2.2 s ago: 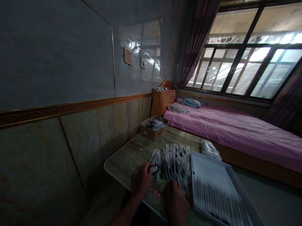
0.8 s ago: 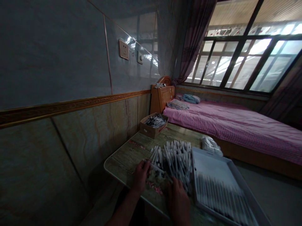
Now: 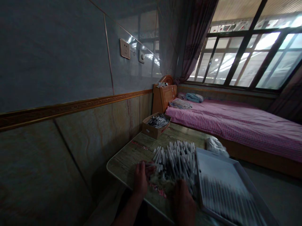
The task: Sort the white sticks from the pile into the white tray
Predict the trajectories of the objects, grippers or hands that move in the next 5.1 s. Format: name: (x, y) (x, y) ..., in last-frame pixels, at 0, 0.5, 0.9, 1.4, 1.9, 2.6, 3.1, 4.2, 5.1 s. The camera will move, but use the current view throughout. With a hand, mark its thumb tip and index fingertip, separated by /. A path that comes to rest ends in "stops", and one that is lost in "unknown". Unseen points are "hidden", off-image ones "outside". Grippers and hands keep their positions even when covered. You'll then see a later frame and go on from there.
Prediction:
white pen-like stick: (152, 164) (152, 164) (151, 164) (151, 163) (151, 164) (152, 166) (153, 166) (153, 164) (161, 168)
left hand: (145, 160)/(146, 163) (144, 160)/(144, 163) (143, 160)/(144, 163) (143, 160)/(144, 163) (144, 160)/(145, 163) (145, 160)/(145, 164) (147, 161)/(147, 164) (148, 163)/(147, 163) (157, 166)/(154, 165)
right hand: (178, 187)/(175, 186) (178, 190)/(173, 182) (179, 188)/(174, 182) (178, 189)/(174, 182) (178, 190)/(174, 182) (179, 191)/(175, 182) (179, 175)/(173, 170) (166, 177)/(163, 175) (170, 174)/(169, 172)

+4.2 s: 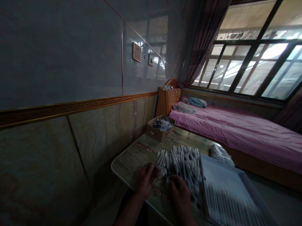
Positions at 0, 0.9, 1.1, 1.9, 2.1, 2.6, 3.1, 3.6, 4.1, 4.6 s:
white pen-like stick: (159, 168) (166, 172) (166, 173) (166, 174) (166, 175) (166, 176) stops
left hand: (154, 166)/(152, 166) (162, 170)/(159, 168) (163, 170)/(159, 169) (162, 171)/(159, 170) (162, 171)/(159, 170) (162, 171)/(159, 171) (161, 171)/(159, 171) (163, 172)/(160, 171) stops
right hand: (171, 181)/(168, 179) (175, 179)/(173, 177) (175, 179)/(174, 177) (175, 181)/(173, 178) (174, 181)/(171, 180) (176, 185)/(170, 184) (175, 182)/(171, 184) (174, 183)/(170, 188) (173, 183)/(170, 188) (172, 182)/(169, 191)

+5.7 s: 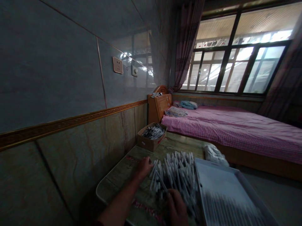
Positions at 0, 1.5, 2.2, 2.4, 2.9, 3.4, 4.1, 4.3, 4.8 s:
white pen-like stick: (163, 185) (154, 184) (156, 189) (156, 188) (160, 186) (208, 177) (201, 176) hidden hidden
left hand: (152, 166)/(151, 163) (148, 173)/(145, 172) (151, 175)/(149, 174) (151, 175)/(149, 174) (145, 171)/(148, 167) (153, 176)/(151, 171) (153, 176)/(151, 173) (146, 173)/(146, 171) (150, 181)/(152, 176)
right hand: (168, 193)/(165, 194) (162, 201)/(158, 194) (163, 198)/(158, 196) (163, 199)/(158, 197) (167, 198)/(163, 199) (209, 180)/(206, 185) (204, 177)/(203, 179) (205, 176)/(203, 178) (171, 204)/(165, 197)

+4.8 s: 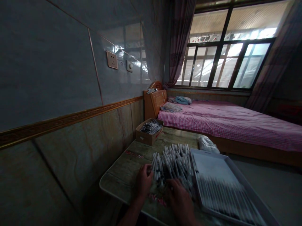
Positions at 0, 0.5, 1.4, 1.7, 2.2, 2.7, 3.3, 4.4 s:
white pen-like stick: hidden hidden (141, 163) (145, 174) (146, 175) (146, 175) (149, 174) (152, 175)
left hand: (151, 171)/(152, 167) (150, 165)/(149, 162) (148, 168)/(147, 168) (147, 169)/(146, 170) (147, 168)/(146, 170) (146, 169)/(145, 170) (146, 169)/(147, 170) (157, 174)/(156, 173)
right hand: (170, 188)/(165, 183) (170, 189)/(165, 181) (174, 184)/(171, 184) (165, 188)/(162, 191) (162, 189)/(160, 194) (163, 191)/(160, 194) (158, 180)/(156, 173) (167, 176)/(165, 176)

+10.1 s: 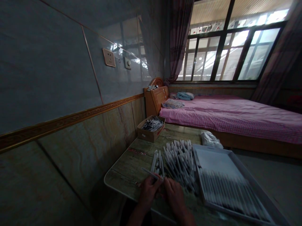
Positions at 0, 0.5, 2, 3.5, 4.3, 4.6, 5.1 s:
white pen-like stick: (154, 175) (160, 170) (154, 174) (153, 173) (204, 158) (202, 159) hidden
left hand: (162, 178)/(160, 180) (160, 177)/(162, 174) (145, 162)/(144, 163) (148, 163)/(146, 162) (148, 166)/(146, 164) stops
right hand: (162, 181)/(161, 188) (166, 179)/(163, 178) (164, 184)/(159, 181) (162, 185)/(157, 190) (208, 163)/(207, 167) (206, 162)/(204, 165) (203, 161)/(202, 162)

